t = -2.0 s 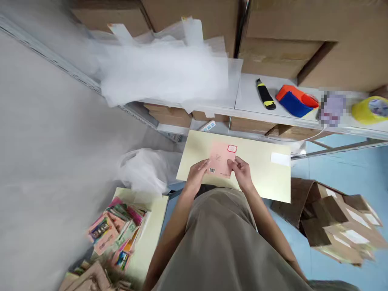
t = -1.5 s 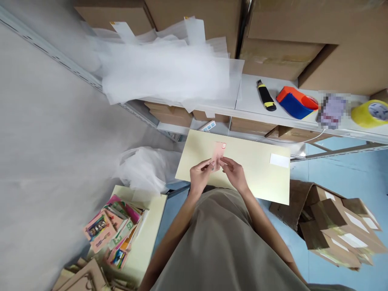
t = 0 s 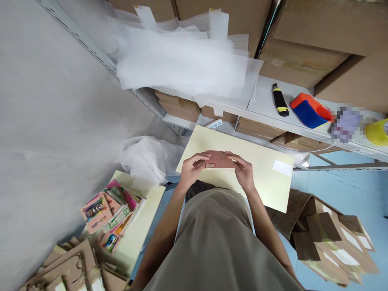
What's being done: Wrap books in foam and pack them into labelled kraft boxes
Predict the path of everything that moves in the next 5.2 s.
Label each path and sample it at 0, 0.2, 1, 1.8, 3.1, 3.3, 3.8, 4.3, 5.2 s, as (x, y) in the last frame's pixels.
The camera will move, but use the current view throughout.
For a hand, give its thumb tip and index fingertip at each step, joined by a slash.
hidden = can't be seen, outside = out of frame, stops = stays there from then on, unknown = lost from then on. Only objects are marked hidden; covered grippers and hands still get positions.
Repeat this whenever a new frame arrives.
small pink book: (219, 160) (218, 157) (217, 158) (218, 157) (203, 143) stops
left hand: (209, 161)/(209, 160) (208, 159)/(203, 160) (207, 153)/(207, 158) (217, 157)/(217, 153) (194, 144)/(197, 144) (190, 146)/(192, 145) (156, 156)/(154, 150) (135, 125)/(128, 118) unknown
right hand: (230, 160)/(226, 158) (228, 160)/(225, 156) (227, 158)/(225, 163) (223, 162)/(222, 160) (202, 144)/(207, 141) (200, 145)/(205, 143) (179, 150)/(186, 151) (149, 125)/(157, 124) (169, 98)/(173, 87)

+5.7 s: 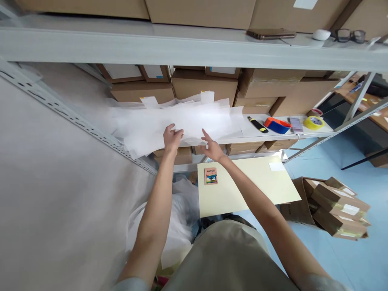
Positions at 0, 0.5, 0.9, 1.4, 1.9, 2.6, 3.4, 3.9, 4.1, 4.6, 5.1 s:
small pink book: (211, 175) (211, 175) (211, 175) (211, 175) (211, 175) (211, 175) (212, 174) (218, 176) (236, 179) (260, 178) (259, 180)
white foam sheet: (188, 124) (200, 131) (221, 159) (248, 174) (242, 180) (243, 184) stops
left hand: (182, 131)/(175, 124) (197, 154)/(186, 139) (206, 181)/(195, 171) (227, 184)/(220, 181) (228, 188)/(224, 188) (222, 195)/(219, 194) (209, 179)/(208, 180) (217, 180)/(215, 183) (235, 182)/(232, 186) (258, 184)/(257, 186) (257, 185)/(256, 185)
right hand: (199, 146)/(202, 130) (231, 151)/(233, 137) (256, 156)/(253, 154) (273, 176)/(270, 177) (267, 184)/(264, 184) (254, 185)/(256, 183) (221, 189)/(216, 183) (229, 177)/(224, 180) (244, 179)/(240, 182) (269, 177)/(266, 180) (279, 182)/(278, 182)

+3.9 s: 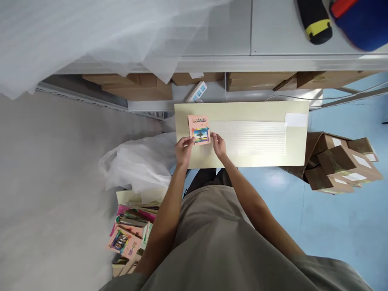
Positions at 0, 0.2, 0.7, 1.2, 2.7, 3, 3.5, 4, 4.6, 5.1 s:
small pink book: (199, 129) (224, 137) (260, 136) (258, 137) (259, 137) (258, 136) (259, 137) (253, 138) (243, 138) (245, 135)
white foam sheet: (239, 138) (239, 138) (239, 138) (238, 138) (231, 134) (231, 134) (233, 135) (230, 134) stops
left hand: (194, 137)/(193, 139) (220, 142)/(216, 145) (253, 144)/(252, 145) (252, 144)/(251, 143) (253, 142)/(252, 140) (253, 145)/(256, 142) (262, 145)/(259, 143) (255, 148)/(254, 146) (243, 148)/(244, 151) (244, 148)/(238, 137)
right hand: (213, 133)/(208, 134) (234, 140)/(231, 139) (272, 138)/(267, 140) (283, 144)/(282, 143) (268, 128)/(267, 129) (266, 125)/(266, 128) (262, 125)/(261, 120) (255, 131)/(253, 128) (247, 131)/(245, 125) (249, 122)/(249, 121)

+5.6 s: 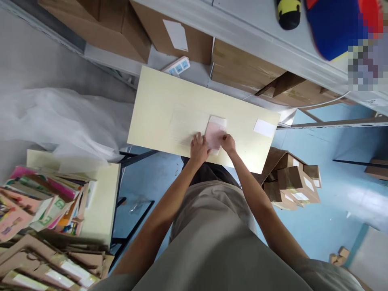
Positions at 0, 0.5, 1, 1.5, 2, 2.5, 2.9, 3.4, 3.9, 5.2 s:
small pink book: (215, 134) (211, 132) (198, 131) (195, 129) (190, 130) (175, 125) (174, 124) (152, 98) stops
white foam sheet: (202, 129) (200, 128) (192, 128) (190, 128) (185, 128) (175, 125) (174, 124) (152, 98) stops
left hand: (210, 149)/(205, 136) (206, 142)/(207, 135) (192, 135)/(195, 132) (185, 134)/(190, 129) (181, 138)/(187, 133) (163, 128)/(170, 126) (163, 129)/(168, 124) (147, 109)/(148, 101) (142, 120)/(144, 113) outside/(62, 284)
right hand: (221, 138)/(221, 139) (215, 136)/(216, 133) (200, 132)/(201, 131) (201, 134)/(204, 132) (193, 133)/(194, 132) (178, 130)/(181, 128) (182, 132)/(184, 128) (157, 108)/(163, 102) (141, 121)/(149, 117) (92, 279)/(98, 266)

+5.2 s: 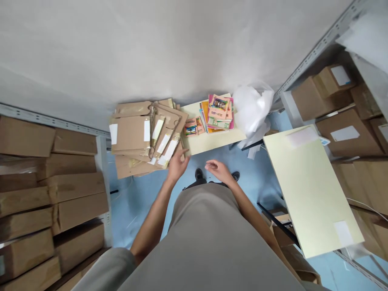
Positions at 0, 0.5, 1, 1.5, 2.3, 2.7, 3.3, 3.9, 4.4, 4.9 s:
labelled kraft box: (130, 132) (115, 134) (109, 133) (63, 120) (188, 148) (283, 166) (380, 185) outside outside outside
left hand: (189, 154)/(190, 150) (151, 148)/(139, 140) (143, 147)/(138, 139) (61, 131)/(67, 123) (184, 107)/(193, 112) (282, 118)/(275, 123) (344, 155)/(330, 152) (355, 166)/(338, 165) (351, 177)/(336, 174) (358, 178)/(338, 174)
right hand: (205, 167)/(206, 164) (169, 169)/(173, 167) (162, 164)/(168, 162) (163, 155)/(168, 153) (217, 172)/(219, 166) (259, 180)/(262, 172) (337, 200)/(330, 206) (354, 208)/(349, 212) (353, 214)/(342, 215) (366, 211)/(346, 208)

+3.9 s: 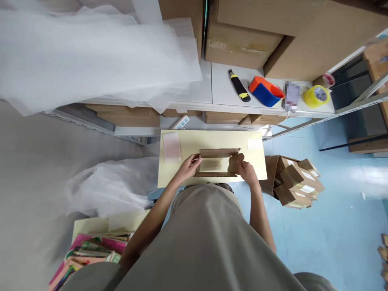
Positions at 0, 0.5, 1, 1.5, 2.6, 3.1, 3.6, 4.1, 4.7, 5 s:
labelled kraft box: (218, 162) (233, 154) (237, 150) (235, 151) (226, 156) (230, 155) stops
left hand: (202, 158)/(203, 155) (214, 152)/(212, 153) (216, 149)/(211, 151) (207, 150)/(207, 153) (211, 159)/(205, 156) (208, 159)/(203, 156) (206, 170)/(210, 160) (211, 162)/(208, 160) (207, 159)/(207, 158) (207, 159)/(208, 158)
right hand: (238, 161)/(240, 169) (244, 154)/(243, 161) (243, 149)/(240, 154) (247, 148)/(241, 152) (236, 154)/(236, 154) (243, 156)/(241, 154) (235, 175)/(234, 161) (238, 159)/(236, 157) stops

